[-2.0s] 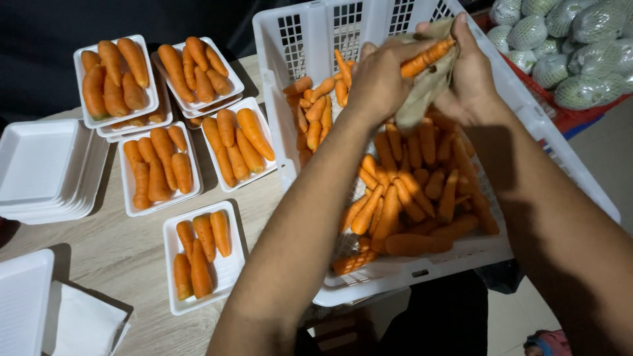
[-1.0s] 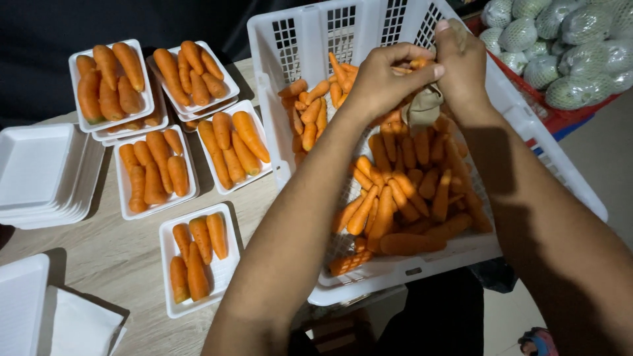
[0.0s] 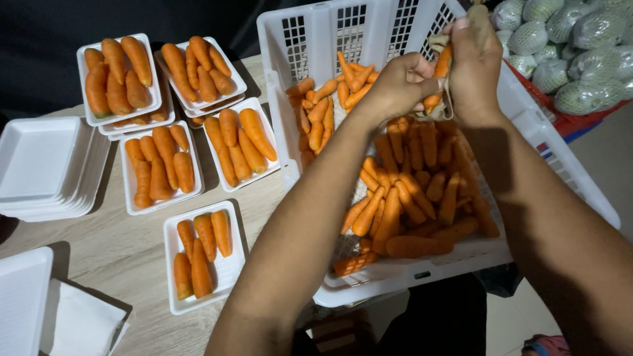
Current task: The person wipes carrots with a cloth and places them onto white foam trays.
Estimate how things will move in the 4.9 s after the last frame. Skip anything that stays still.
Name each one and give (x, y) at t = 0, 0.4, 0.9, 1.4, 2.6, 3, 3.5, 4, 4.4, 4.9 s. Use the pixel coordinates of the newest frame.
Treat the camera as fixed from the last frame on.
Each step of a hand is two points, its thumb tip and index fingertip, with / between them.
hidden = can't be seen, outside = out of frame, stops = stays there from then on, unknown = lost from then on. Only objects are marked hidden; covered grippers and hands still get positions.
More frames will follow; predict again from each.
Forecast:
orange carrot: (439, 74) (454, 81) (421, 88) (434, 91) (403, 49) (416, 65) (432, 57) (435, 31) (426, 82) (460, 119)
beige cloth: (457, 64) (461, 74) (445, 57) (450, 86) (429, 86) (426, 118) (421, 114) (425, 101) (440, 90) (461, 85)
left hand: (443, 83)/(434, 82) (454, 88)/(455, 86) (433, 76)/(423, 86) (438, 92)/(432, 97) (404, 37)/(393, 59) (419, 51)/(416, 47) (440, 73)/(426, 70) (437, 55)/(435, 42) (433, 91)/(426, 82) (432, 128)/(441, 120)
right hand: (464, 20)/(458, 34) (504, 16)/(477, 35) (434, 37)/(437, 31) (472, 26)/(454, 44) (439, 30)/(428, 37) (435, 32)/(413, 60) (461, 23)/(438, 47) (468, 24)/(445, 55) (434, 43)/(437, 50) (466, 52)/(462, 59)

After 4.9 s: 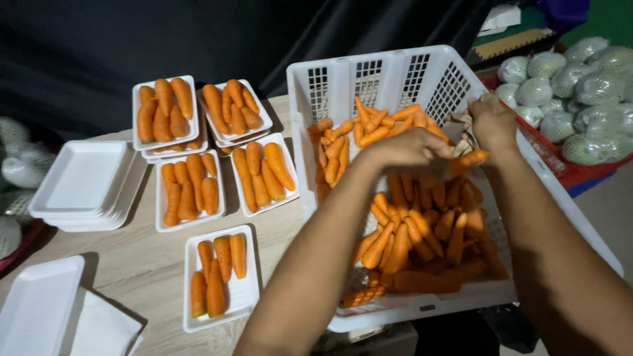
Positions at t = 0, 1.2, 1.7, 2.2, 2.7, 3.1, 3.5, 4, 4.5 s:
orange carrot: (465, 162) (236, 272) (241, 283) (240, 282) (233, 276) (230, 288) stops
beige cloth: (467, 131) hidden hidden (461, 159) (445, 163) (442, 160) (437, 145) stops
left hand: (439, 169)/(447, 162) (236, 289)/(222, 271) (247, 297)/(229, 287) (236, 308)/(226, 287) (244, 295)/(236, 275) (365, 192)/(376, 174) (407, 177)/(401, 175) (417, 182)/(406, 176) (414, 176)/(405, 174)

